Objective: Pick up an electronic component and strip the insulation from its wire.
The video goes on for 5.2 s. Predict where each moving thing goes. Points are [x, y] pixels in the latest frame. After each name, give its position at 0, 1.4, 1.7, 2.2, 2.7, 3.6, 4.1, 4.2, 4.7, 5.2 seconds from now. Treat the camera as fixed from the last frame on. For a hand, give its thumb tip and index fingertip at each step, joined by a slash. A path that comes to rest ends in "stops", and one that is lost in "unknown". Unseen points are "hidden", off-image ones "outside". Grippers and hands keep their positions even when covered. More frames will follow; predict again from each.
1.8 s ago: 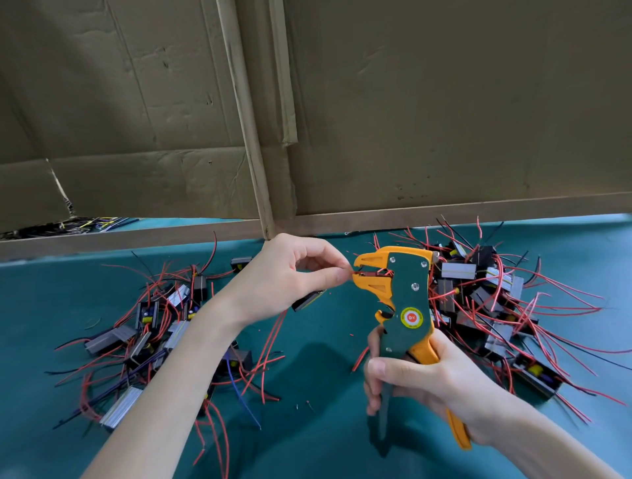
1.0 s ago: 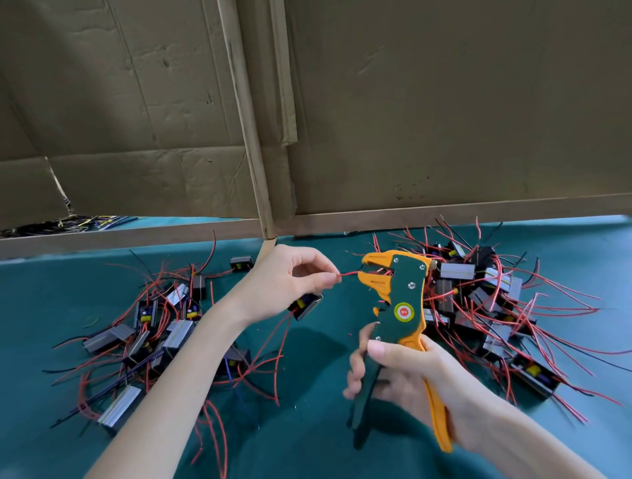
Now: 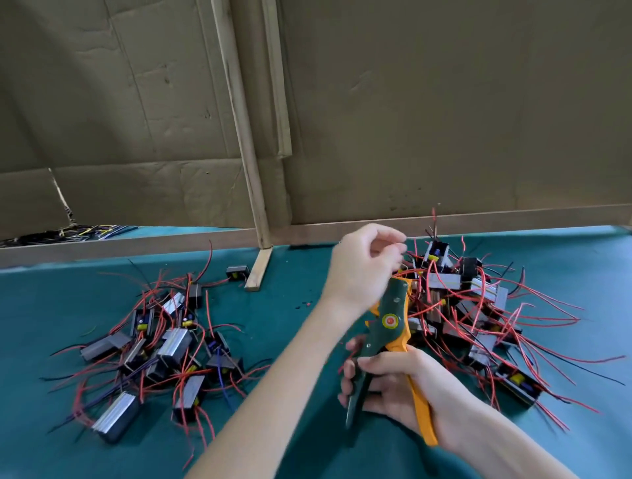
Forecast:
orange and green wire stripper: [390, 321] [386, 321] [389, 319] [389, 320] [387, 322] [382, 326] [373, 333] [369, 338] [367, 347] [367, 351]
black component with red wires: [237, 273] [243, 237] [279, 244] [303, 340] [297, 356] [280, 363] [268, 368] [270, 364] [271, 369] hidden
left hand: [393, 252]/[406, 245] [239, 240]/[254, 239] [277, 250]/[259, 221] [295, 332]/[312, 323] [299, 323]/[295, 319] [283, 320]/[288, 308] [293, 314]/[297, 315] [294, 314]/[299, 315] [308, 318]/[311, 321] [307, 320]/[308, 327]
right hand: [356, 376]/[340, 356] [355, 368]/[337, 357] [357, 364]/[340, 353] [358, 365]/[341, 354] [356, 370]/[339, 357] [355, 378]/[335, 365] [353, 391]/[334, 381] [347, 396]/[330, 387] [338, 411]/[330, 394] [337, 413]/[335, 403]

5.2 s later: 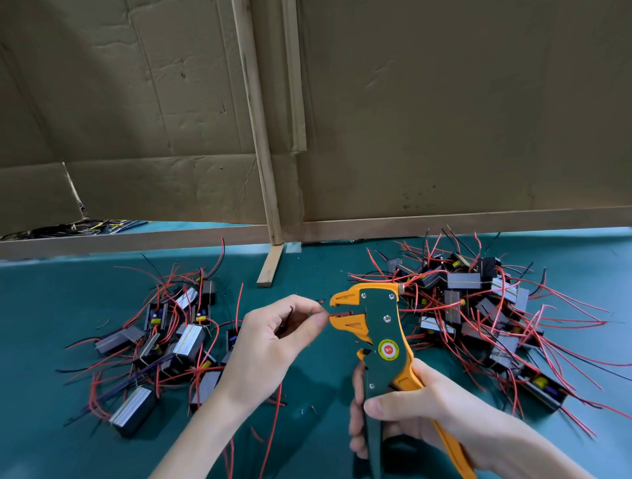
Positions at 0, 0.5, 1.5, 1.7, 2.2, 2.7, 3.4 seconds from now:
orange and green wire stripper: [388, 350] [388, 354] [396, 331] [390, 338] [388, 346] [387, 349] [392, 352]
left hand: [327, 318]/[326, 325] [322, 317]/[326, 323] [317, 316]/[331, 310] [316, 309]/[327, 306] [325, 312]/[332, 315] stops
right hand: [358, 412]/[356, 402] [343, 401]/[363, 405] [366, 385]/[350, 379] [362, 393]/[347, 384] [355, 404]/[344, 396] [353, 402]/[349, 395] [344, 399]/[373, 410]

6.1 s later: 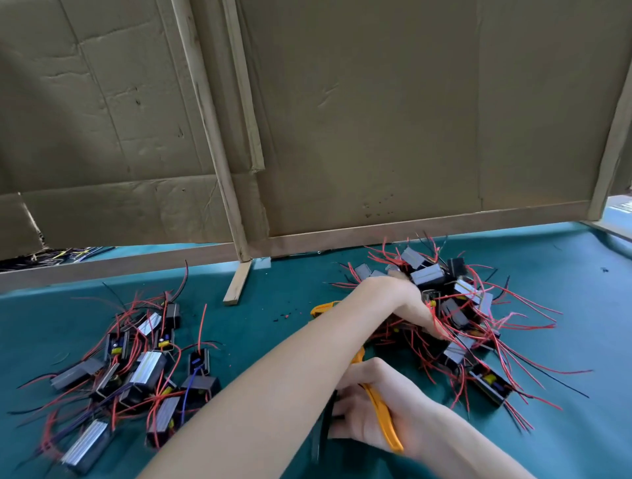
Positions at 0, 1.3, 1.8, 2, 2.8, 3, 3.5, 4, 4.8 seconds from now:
orange and green wire stripper: hidden hidden [354, 332] [362, 325] [367, 320] [365, 320] [354, 328] [351, 338] [362, 332]
black component with red wires: [199, 361] [199, 361] [227, 347] [263, 345] [276, 347] [270, 349] [250, 349] [250, 339] [258, 340]

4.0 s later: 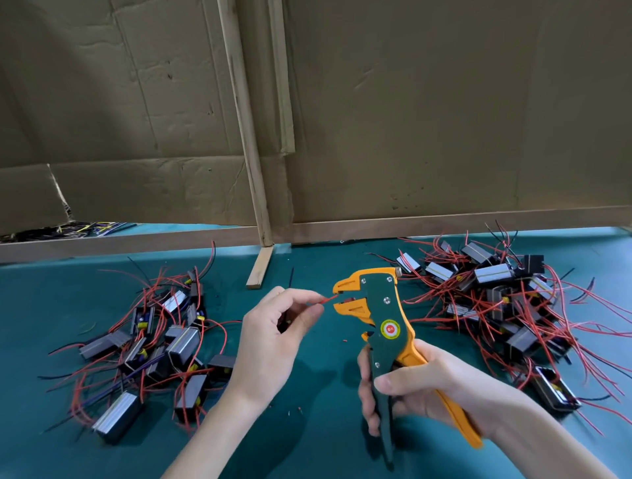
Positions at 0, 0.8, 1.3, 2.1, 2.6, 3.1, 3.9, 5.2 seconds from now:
orange and green wire stripper: [390, 329] [402, 323] [400, 326] [404, 330] [419, 304] [408, 315] [400, 328] [388, 322]
black component with red wires: [284, 322] [294, 326] [301, 289] [297, 326] [298, 326] [307, 315] hidden [297, 291]
left hand: [321, 307]/[329, 303] [335, 288]/[339, 293] [345, 288]/[349, 293] [337, 280]/[346, 291] [306, 268]/[312, 233] [340, 277]/[343, 283] [338, 290]/[343, 298] [322, 252]/[333, 258]
right hand: [371, 387]/[361, 376] [366, 372]/[366, 361] [367, 374]/[365, 365] [355, 366]/[378, 377] [376, 351]/[371, 332] [371, 373]/[365, 353] [362, 381]/[362, 373] [353, 383]/[346, 362]

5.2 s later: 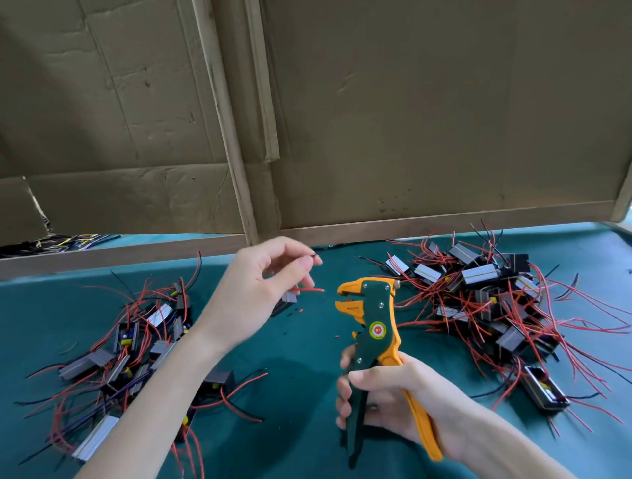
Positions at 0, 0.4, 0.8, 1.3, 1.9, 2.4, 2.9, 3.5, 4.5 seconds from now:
orange and green wire stripper: [377, 330] [385, 327] [387, 326] [389, 324] [393, 320] [394, 320] [394, 320] [384, 326] [381, 339]
black component with red wires: [283, 302] [438, 221] [498, 251] stops
black component with red wires: [217, 382] [217, 382] [217, 382] [218, 383] [289, 325] [290, 332] [284, 329] [302, 327] [278, 328]
left hand: [308, 261]/[319, 267] [428, 155]/[431, 154] [497, 254]/[462, 222] [198, 401]/[220, 371] [295, 322]/[293, 319] [305, 333]/[315, 324] [309, 322]/[309, 322] [318, 293]/[321, 289] [322, 295]/[325, 300]

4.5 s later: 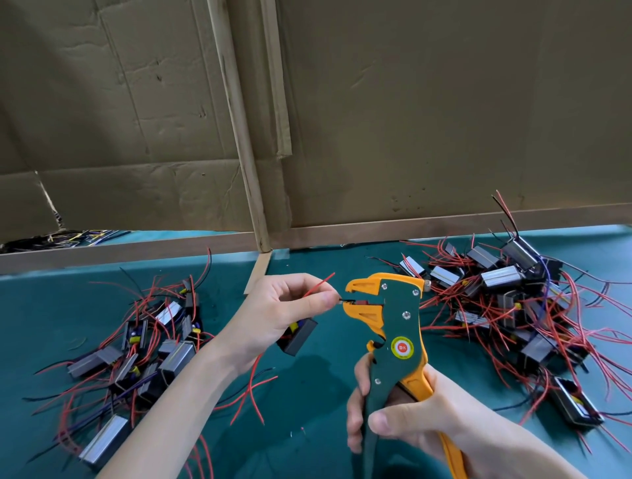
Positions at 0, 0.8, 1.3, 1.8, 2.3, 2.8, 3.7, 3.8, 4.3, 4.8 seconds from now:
orange and green wire stripper: [401, 347] [409, 350] [420, 328] [421, 310] [401, 320] [431, 312] [416, 333] [415, 335] [418, 344] [416, 328]
black component with red wires: [296, 336] [298, 337] [320, 334] [304, 353] [304, 356] [305, 332] [303, 331] [302, 330] [301, 329] [320, 345]
left hand: [338, 298]/[341, 303] [341, 300]/[341, 310] [328, 291]/[354, 295] [329, 327]/[322, 320] [325, 324]/[325, 330] [330, 294]/[332, 301] [347, 291]/[353, 297] [346, 290]/[354, 297] [345, 294]/[350, 304] [341, 305]/[351, 315]
right hand: [363, 420]/[362, 389] [356, 398]/[374, 403] [359, 373]/[392, 380] [389, 347]/[387, 337] [389, 349]/[373, 334] [390, 354]/[382, 342] [379, 392]/[371, 379] [376, 394]/[370, 380] [367, 390]/[381, 396] [362, 377]/[395, 389]

